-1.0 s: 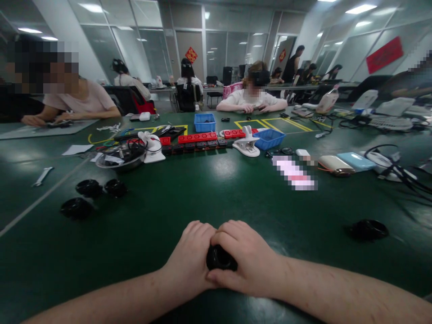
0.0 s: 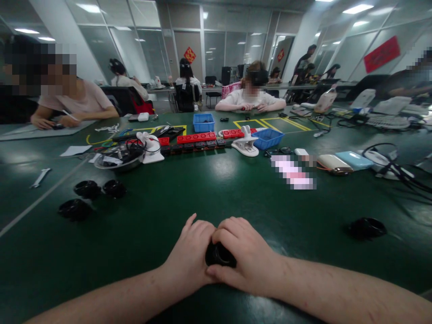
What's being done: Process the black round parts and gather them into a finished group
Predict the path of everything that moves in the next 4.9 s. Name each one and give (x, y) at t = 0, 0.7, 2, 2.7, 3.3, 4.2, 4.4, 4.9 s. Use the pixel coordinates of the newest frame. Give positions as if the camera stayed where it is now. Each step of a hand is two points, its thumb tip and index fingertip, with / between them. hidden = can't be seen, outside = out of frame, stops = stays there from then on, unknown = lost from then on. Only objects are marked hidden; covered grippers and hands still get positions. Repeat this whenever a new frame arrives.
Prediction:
black round threaded plastic part: (218, 254) (215, 263) (209, 262) (208, 272) (211, 268) stops
left hand: (225, 272)/(220, 245) (211, 284)/(229, 243) (219, 294)/(208, 253) (210, 299)/(213, 259) (212, 285)/(210, 265) (210, 285)/(211, 261) (207, 289)/(209, 263) (217, 281)/(212, 258)
right hand: (208, 273)/(214, 248) (216, 287)/(203, 267) (198, 284)/(204, 254) (211, 308)/(189, 275) (222, 291)/(201, 289) (219, 284)/(200, 278) (226, 285)/(198, 286) (201, 297)/(197, 258)

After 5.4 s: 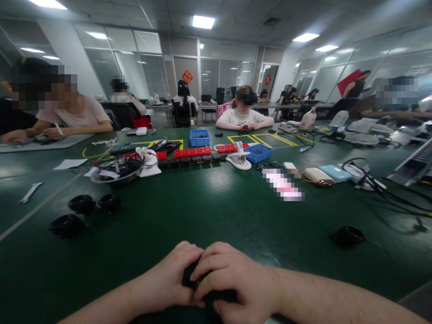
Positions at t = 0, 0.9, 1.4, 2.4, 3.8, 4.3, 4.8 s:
left hand: (207, 310)/(205, 275) (211, 311)/(205, 288) (208, 298)/(207, 279) (215, 304)/(212, 276) (210, 307)/(209, 286) (215, 322)/(221, 270) (209, 303)/(210, 281)
right hand: (219, 308)/(198, 309) (220, 308)/(203, 313) (202, 307)/(197, 283) (197, 313)/(195, 280) (219, 306)/(203, 310) (203, 323)/(193, 284) (212, 301)/(198, 303)

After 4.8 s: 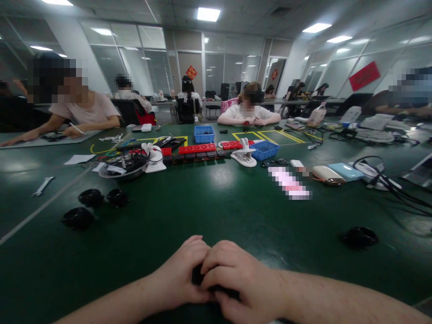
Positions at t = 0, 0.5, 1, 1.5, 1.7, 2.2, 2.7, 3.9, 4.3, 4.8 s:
left hand: (215, 298)/(216, 277) (217, 309)/(226, 258) (211, 292)/(212, 272) (222, 310)/(222, 259) (221, 291)/(217, 263) (212, 296)/(213, 275) (218, 284)/(214, 264) (213, 292)/(213, 272) (213, 307)/(220, 275) (210, 290)/(212, 273)
right hand: (219, 297)/(205, 298) (215, 313)/(199, 294) (217, 295)/(205, 283) (214, 320)/(200, 276) (203, 307)/(201, 264) (227, 300)/(204, 302) (205, 302)/(203, 261) (217, 292)/(207, 279) (220, 308)/(201, 292) (214, 294)/(202, 278)

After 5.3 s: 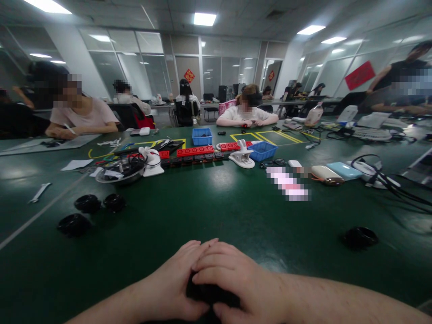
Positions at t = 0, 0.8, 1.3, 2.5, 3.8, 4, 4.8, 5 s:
left hand: (204, 308)/(223, 254) (199, 307)/(214, 285) (213, 296)/(211, 275) (207, 297)/(209, 277) (205, 300)/(214, 277) (206, 304)/(218, 269) (208, 303)/(216, 269) (208, 308)/(220, 260)
right hand: (217, 314)/(193, 289) (219, 307)/(201, 301) outside/(204, 272) (206, 307)/(201, 278) (219, 300)/(200, 299) (218, 304)/(199, 304) (219, 301)/(202, 305) (218, 308)/(197, 302)

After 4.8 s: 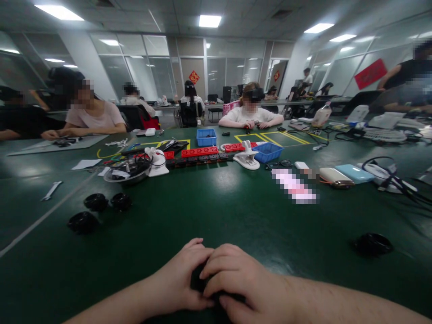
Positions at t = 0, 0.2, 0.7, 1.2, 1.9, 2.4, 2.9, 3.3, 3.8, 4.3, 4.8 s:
black round threaded plastic part: (213, 286) (214, 289) (217, 286) (216, 291) (217, 284) (216, 292) (217, 286) (214, 291) (217, 290) (214, 293) (218, 295)
left hand: (213, 306)/(220, 272) (213, 311)/(224, 262) (220, 299)/(216, 274) (226, 317)/(214, 289) (217, 298)/(217, 277) (220, 318)/(224, 278) (221, 306)/(220, 278) (217, 314)/(215, 294) (223, 315)/(221, 273) (209, 305)/(219, 291) (219, 312)/(225, 268)
right hand: (224, 305)/(207, 308) (224, 313)/(203, 305) (206, 316)/(203, 277) (224, 312)/(206, 312) (215, 299)/(205, 283) (222, 318)/(201, 306) (209, 304)/(204, 280) (217, 315)/(203, 314) (209, 317)/(202, 279) (222, 312)/(205, 306) (222, 316)/(201, 306)

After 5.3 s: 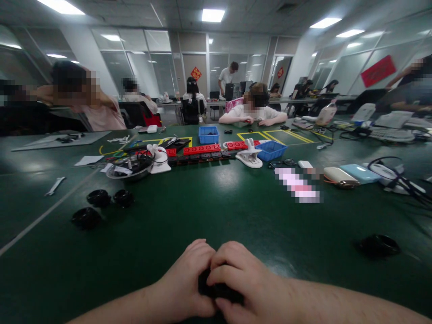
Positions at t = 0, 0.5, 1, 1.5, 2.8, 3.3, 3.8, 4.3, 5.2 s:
left hand: (215, 305)/(219, 281) (219, 302)/(226, 275) (225, 298)/(220, 270) (211, 305)/(217, 288) (217, 300)/(223, 280) (221, 292)/(221, 269) (222, 297)/(213, 290) (225, 301)/(225, 263) (217, 314)/(225, 276)
right hand: (222, 303)/(209, 292) (230, 314)/(205, 309) (212, 312)/(205, 277) (227, 312)/(207, 314) (230, 306)/(209, 307) (214, 303)/(205, 268) (232, 308)/(210, 313) (219, 303)/(207, 264) (228, 315)/(211, 305)

